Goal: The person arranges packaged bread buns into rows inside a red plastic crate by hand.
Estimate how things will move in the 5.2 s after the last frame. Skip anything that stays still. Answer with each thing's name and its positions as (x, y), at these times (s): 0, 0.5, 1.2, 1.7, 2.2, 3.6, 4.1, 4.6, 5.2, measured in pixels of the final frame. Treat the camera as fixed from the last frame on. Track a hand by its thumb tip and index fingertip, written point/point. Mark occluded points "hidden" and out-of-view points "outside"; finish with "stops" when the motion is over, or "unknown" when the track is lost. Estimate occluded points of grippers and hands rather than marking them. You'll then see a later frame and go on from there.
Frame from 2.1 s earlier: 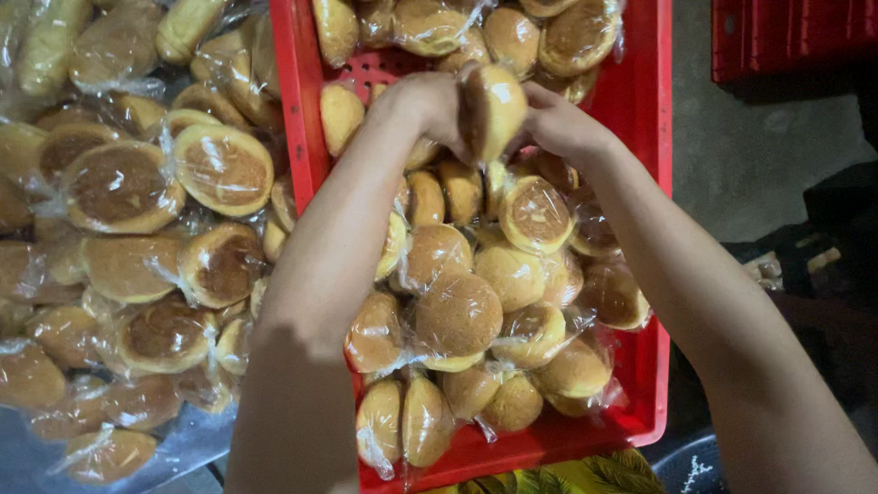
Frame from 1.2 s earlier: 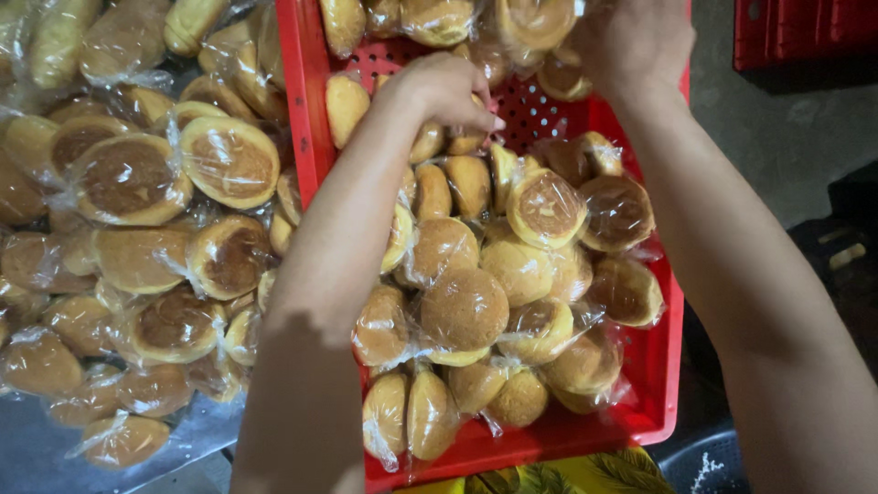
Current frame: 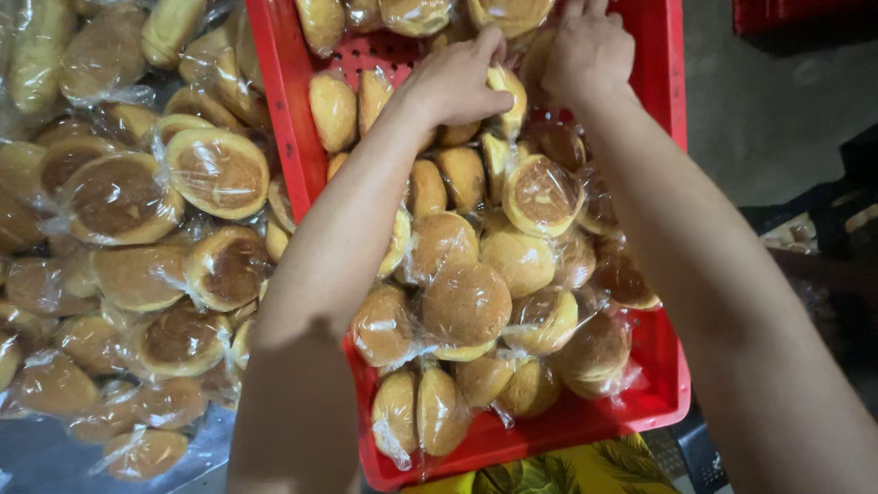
left hand: (501, 102)/(494, 57) (525, 118)/(520, 39) (547, 115)/(523, 47) (595, 111)/(567, 26) (615, 86)/(583, 45) (372, 14)/outside (363, 18)/outside (385, 20)/outside (417, 1)/outside
right hand: (555, 67)/(584, 7) (545, 55)/(555, 61) unknown

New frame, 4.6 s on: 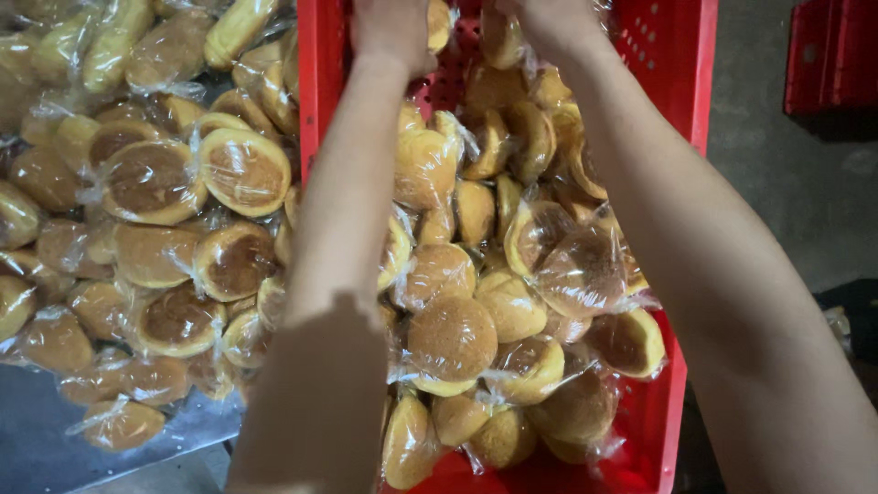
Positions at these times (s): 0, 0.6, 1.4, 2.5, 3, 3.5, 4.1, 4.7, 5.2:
wrapped bun with dark base: hidden hidden hidden (627, 161) (627, 161) (627, 161) (627, 161) (627, 161) (605, 196)
left hand: (425, 64)/outside (455, 54)/(448, 24) (472, 50)/(449, 7) (567, 61)/(555, 19) (553, 23)/outside (548, 52)/(578, 18) (573, 89)/(594, 22) (581, 87)/(624, 26) (647, 43)/(636, 20)
right hand: outside/(497, 24) (468, 57)/(467, 62) (496, 39)/(499, 27) (592, 14)/(599, 8) (572, 92)/(605, 30) (645, 19)/(637, 11) (639, 20)/outside (616, 84)/(630, 52) (595, 232)/(612, 172)

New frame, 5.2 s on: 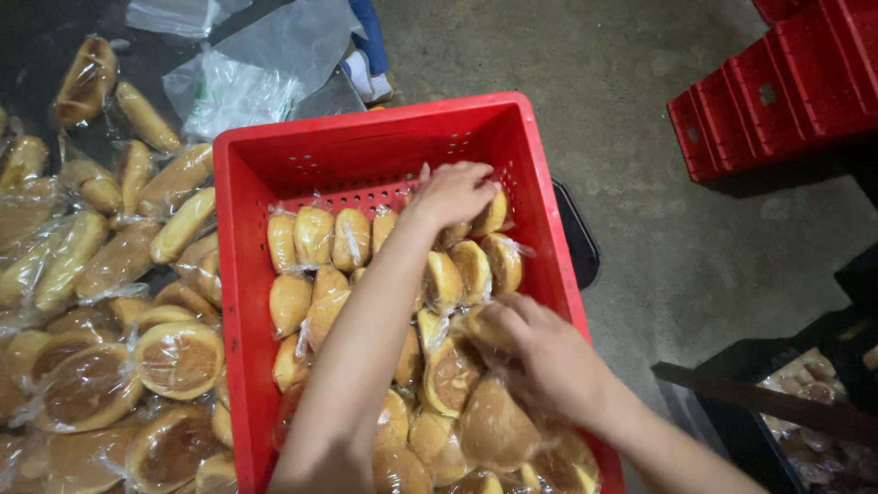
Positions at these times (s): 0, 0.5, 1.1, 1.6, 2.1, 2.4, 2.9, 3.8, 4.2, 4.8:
wrapped bun with dark base: (494, 327) (597, 314) (630, 302) (617, 293) (533, 162) (505, 174) (474, 187) (449, 202) (444, 208) (438, 219)
left hand: (498, 187)/(490, 168) (492, 186)/(483, 160) (479, 299)/(480, 251) (516, 206)/(511, 155) (488, 229)/(485, 178) (478, 219)/(465, 157) (466, 214)/(459, 149) (398, 237)/(390, 187) (383, 215)/(376, 179) (452, 312)/(443, 281)
right hand: (492, 365)/(486, 309) (596, 336)/(618, 289) (651, 317)/(657, 282) (632, 306)/(642, 273) (528, 180)/(557, 135) (470, 165)/(488, 147) (483, 167)/(498, 160) (431, 178)/(439, 157) (436, 190)/(447, 164) (508, 415)/(492, 374)

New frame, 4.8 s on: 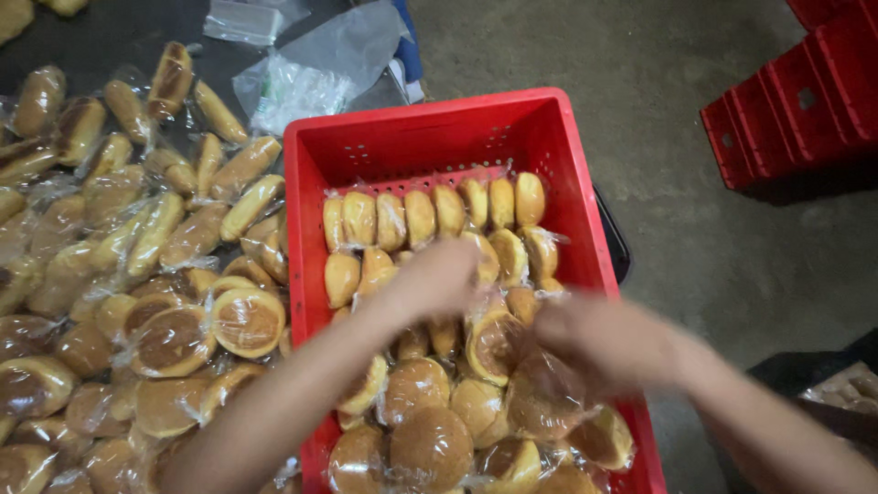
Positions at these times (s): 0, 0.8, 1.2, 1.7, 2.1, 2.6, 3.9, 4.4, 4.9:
wrapped bun with light brown base: (494, 346) (405, 165) (383, 170) (360, 174) stops
wrapped brown domed bun: (546, 395) (548, 327) (400, 158) (400, 173) stops
wrapped golden bun: (396, 292) (396, 292) (396, 292) (403, 294) (428, 178) hidden (442, 170) stops
wrapped round brown bun: (431, 450) (431, 450) (431, 450) (431, 450) (424, 445) (515, 378) hidden hidden (485, 164)
wrapped bun with dark base: (569, 344) (569, 344) (569, 344) (569, 344) (569, 344) (569, 344) (555, 340) (544, 182) (515, 150)
left hand: (486, 291)/(477, 267) (390, 190)/(405, 159) (371, 180)/(366, 178) (402, 325)/(401, 267) (443, 173)/(412, 144) (450, 182)/(465, 166) (509, 175)/(505, 155) (513, 181)/(506, 175) (469, 199)/(465, 178)
right hand: (542, 379)/(526, 343) (556, 337)/(530, 287) (406, 179)/(423, 139) (411, 256)/(405, 228) (443, 485)/(398, 472) (519, 368)/(474, 339) (551, 382)/(540, 310) (547, 213)/(541, 177) (491, 178)/(510, 142)

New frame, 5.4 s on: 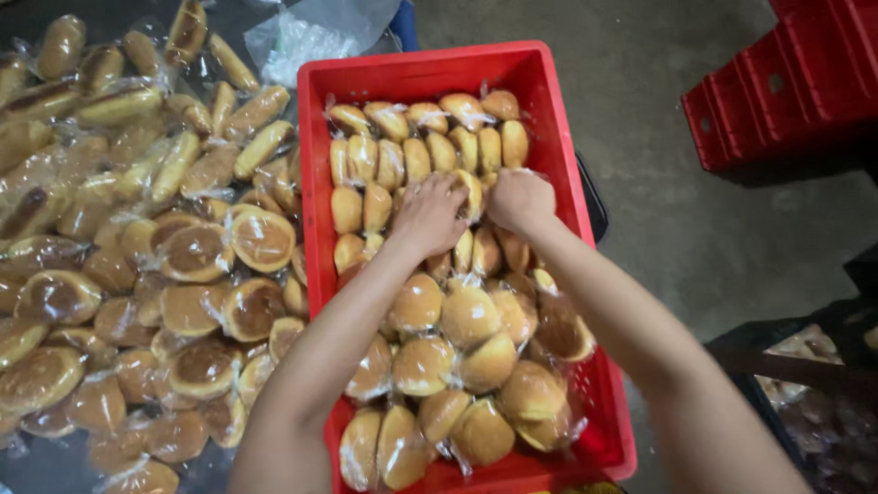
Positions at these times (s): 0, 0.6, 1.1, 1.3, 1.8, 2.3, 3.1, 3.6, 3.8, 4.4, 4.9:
wrapped pale yellow bun: (469, 316) (469, 316) (469, 316) (469, 316) (469, 316) (469, 316) (493, 328) (500, 326) (552, 318) (551, 208) (551, 208)
left hand: (470, 230)/(466, 189) (469, 245)/(465, 204) (468, 250)/(462, 210) (467, 246)/(460, 206) (509, 228)/(513, 185) (503, 235)/(500, 198) (500, 223)/(519, 199) (521, 228)/(537, 205) (543, 228)/(537, 201) (537, 236)/(530, 197) (526, 218)/(521, 200)
right hand: (486, 193)/(504, 192) (489, 181)/(509, 182) (480, 201)/(485, 202) (477, 202)/(485, 191) (513, 199)/(528, 182) (513, 216)/(530, 190) (480, 366)/(473, 319) (502, 340)/(502, 298) (567, 311)/(541, 296) (562, 252)/(543, 244) (533, 202)/(537, 192)

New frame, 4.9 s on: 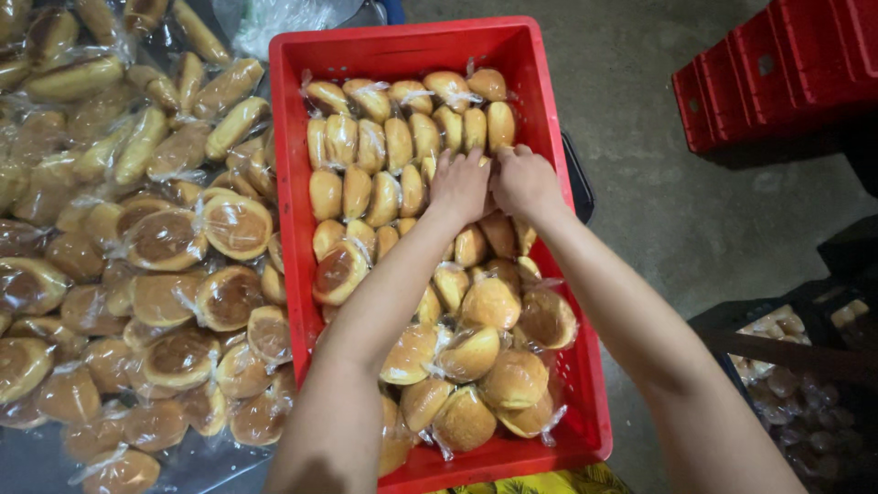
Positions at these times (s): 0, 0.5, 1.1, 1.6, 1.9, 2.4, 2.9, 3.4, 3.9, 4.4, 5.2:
left hand: (490, 185)/(485, 166) (421, 153)/(419, 140) (392, 217)/(392, 177) (374, 202)/(383, 178) (378, 211)/(384, 176) (457, 199)/(450, 165) (463, 216)/(465, 158) (462, 216)/(457, 165) (473, 214)/(467, 166) (431, 255)/(410, 200) (351, 401)/(330, 358)
right hand: (497, 168)/(501, 157) (485, 138)/(485, 119) (401, 196)/(401, 182) (394, 218)/(392, 186) (410, 250)/(419, 228) (464, 212)/(466, 194) (487, 190)/(484, 164) (500, 184)/(493, 171) (505, 257)/(503, 221) (511, 338)/(505, 307) (433, 469)/(427, 441)

